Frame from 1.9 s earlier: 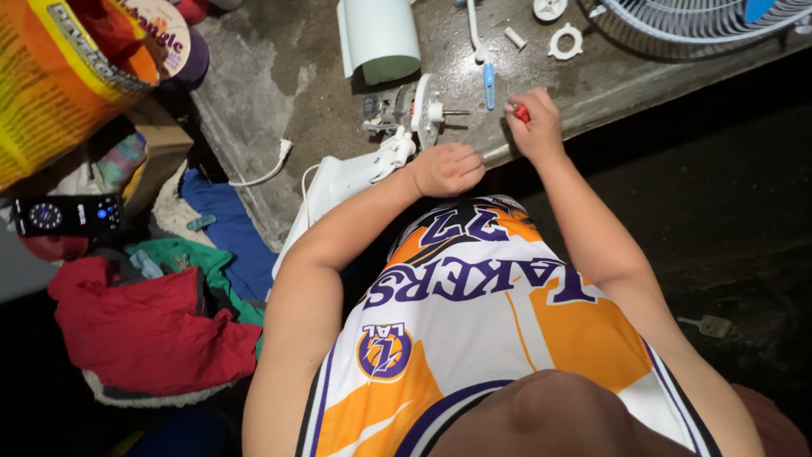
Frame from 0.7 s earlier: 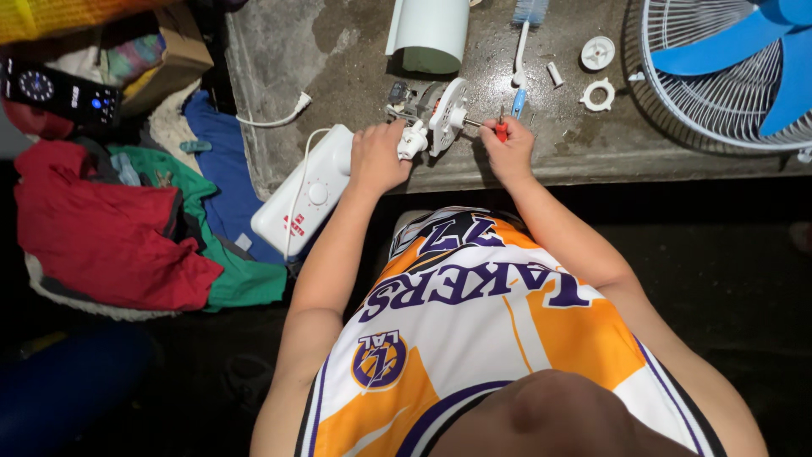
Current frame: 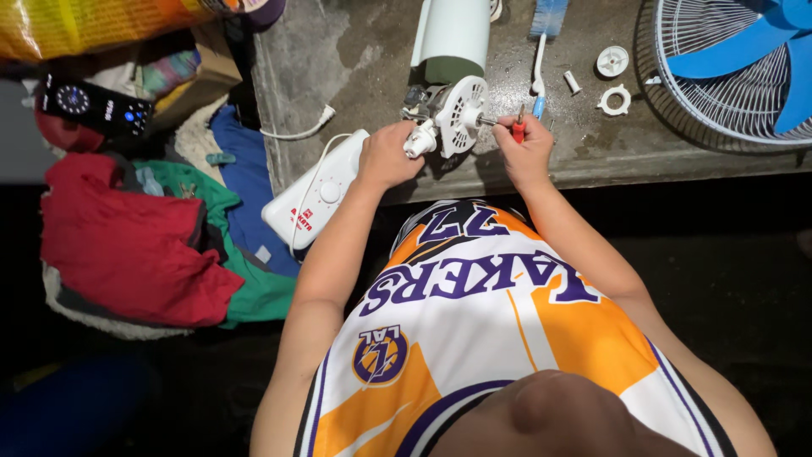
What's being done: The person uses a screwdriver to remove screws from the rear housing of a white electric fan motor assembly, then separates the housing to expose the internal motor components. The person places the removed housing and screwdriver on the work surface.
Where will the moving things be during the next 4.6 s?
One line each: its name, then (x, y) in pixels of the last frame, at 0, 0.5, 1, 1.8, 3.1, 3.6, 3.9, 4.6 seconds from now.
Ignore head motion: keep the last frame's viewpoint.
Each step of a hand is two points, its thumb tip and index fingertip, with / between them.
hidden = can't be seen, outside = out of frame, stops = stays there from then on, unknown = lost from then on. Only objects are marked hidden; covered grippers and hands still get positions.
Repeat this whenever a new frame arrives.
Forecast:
white fan motor assembly with base: (441, 124) (403, 82) (369, 55) (382, 53) (399, 79) (395, 66) (397, 66) (403, 74)
red and yellow screwdriver: (518, 129) (510, 110) (512, 74) (457, 26) (445, 42) (439, 33) stops
left hand: (418, 155)/(415, 134) (378, 126)/(370, 95) (330, 100)/(340, 78) (341, 96)/(352, 74) (367, 118)/(367, 94) (354, 110)/(360, 79) (357, 109)/(361, 85) (364, 112)/(367, 88)
right hand: (497, 127)/(501, 124) (518, 108)/(507, 103) (505, 83)/(525, 66) (447, 38)/outside (441, 53)/(459, 25) (463, 58)/(450, 20) (447, 42)/(448, 13) (445, 41)/outside

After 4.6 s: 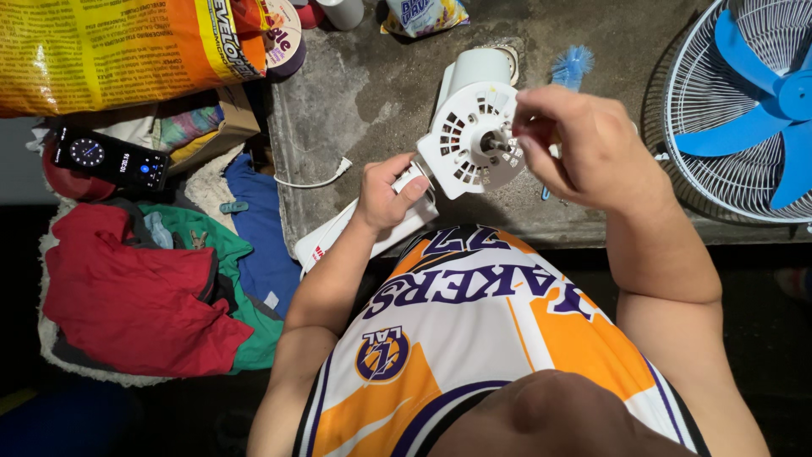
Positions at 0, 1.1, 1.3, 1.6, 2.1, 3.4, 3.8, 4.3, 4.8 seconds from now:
red and yellow screwdriver: (524, 128) (529, 126) (518, 143) (523, 153) (529, 158) (564, 151) (555, 155) stops
left hand: (424, 181)/(424, 158) (422, 184)/(422, 159) (423, 190)/(423, 164) (419, 193)/(421, 165) (419, 195)/(416, 170) (441, 178)/(432, 152) stops
right hand: (525, 133)/(530, 98) (535, 137)/(544, 108) (563, 155)/(539, 148) (565, 164)/(559, 173) (535, 174)/(540, 149) (558, 148)/(578, 143) (561, 156)/(577, 140) (568, 154)/(574, 143) (575, 152)/(580, 142)

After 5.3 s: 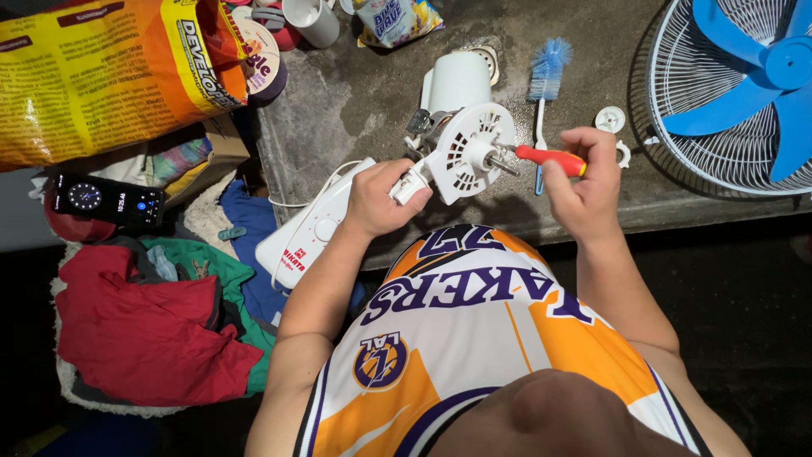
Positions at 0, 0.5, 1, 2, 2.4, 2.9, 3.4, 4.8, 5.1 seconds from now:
red and yellow screwdriver: (542, 157) (543, 158) (544, 158) (545, 161) (551, 161) (561, 158) (562, 160) (529, 164) (522, 162)
right hand: (551, 161)/(569, 139) (549, 163)/(568, 138) (541, 169)/(564, 144) (543, 171)/(562, 151) (559, 169)/(570, 156) (570, 168)/(584, 153) (532, 151)/(542, 153) (505, 153)/(512, 150) (504, 153)/(511, 149)

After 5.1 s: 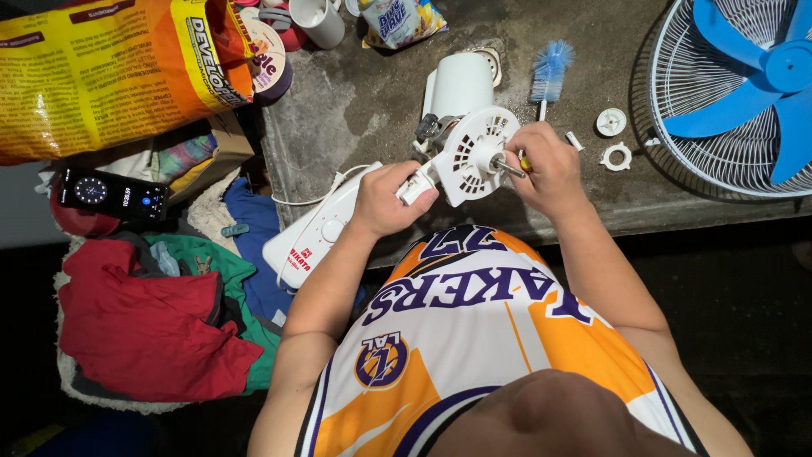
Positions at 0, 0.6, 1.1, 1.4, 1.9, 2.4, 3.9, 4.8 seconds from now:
white fan motor assembly with base: (458, 160) (460, 159) (458, 166) (462, 171) (462, 171) (459, 166) (439, 145) (438, 142)
red and yellow screwdriver: (524, 161) (541, 151) (562, 164) (562, 186) (556, 188) (560, 184) (516, 171) (506, 158)
left hand: (432, 194)/(423, 170) (438, 189)/(428, 168) (439, 191)/(428, 175) (440, 194)/(430, 177) (439, 194)/(435, 181) (436, 190)/(431, 176) (415, 183)/(408, 167) (418, 179)/(403, 156)
right hand: (505, 152)/(513, 148) (519, 146)/(526, 144) (548, 160)/(553, 162) (555, 185)/(561, 184) (550, 190)/(557, 188) (551, 188)/(562, 182) (515, 183)/(542, 162) (504, 159)/(519, 148)

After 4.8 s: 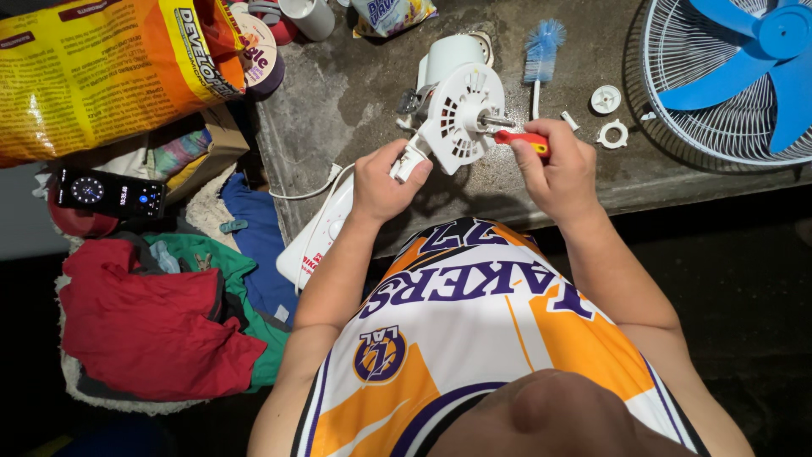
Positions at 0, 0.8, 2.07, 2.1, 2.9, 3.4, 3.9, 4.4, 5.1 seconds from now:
red and yellow screwdriver: (518, 140) (508, 143) (511, 145) (511, 145) (500, 143) (509, 139) (507, 133) (498, 135) (509, 123)
right hand: (515, 141)/(531, 129) (512, 149)/(516, 142) (510, 149)/(522, 143) (509, 149)/(522, 143) (507, 154)/(512, 149) (506, 145)/(523, 122) (498, 141)/(515, 111) (505, 145)/(504, 130) (523, 128)/(524, 98)

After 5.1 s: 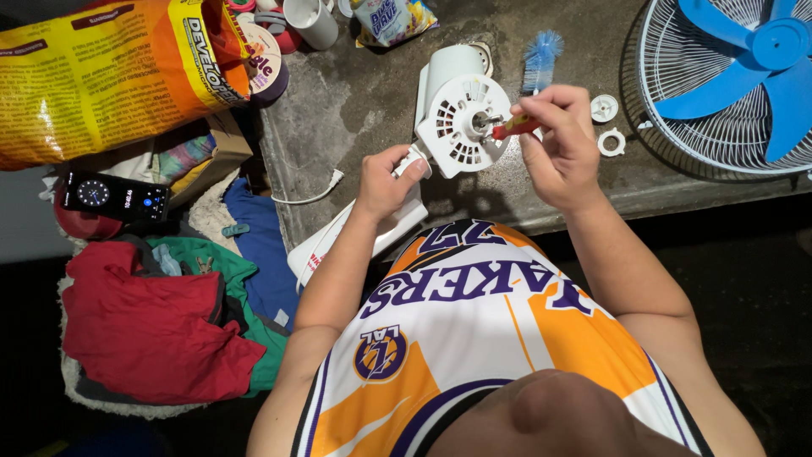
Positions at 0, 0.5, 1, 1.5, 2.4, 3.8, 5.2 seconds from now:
right hand: (525, 132)/(525, 103) (507, 147)/(517, 123) (521, 141)/(523, 116) (537, 134)/(532, 117) (524, 143)/(538, 122) (543, 127)/(541, 111) (536, 132)/(535, 112)

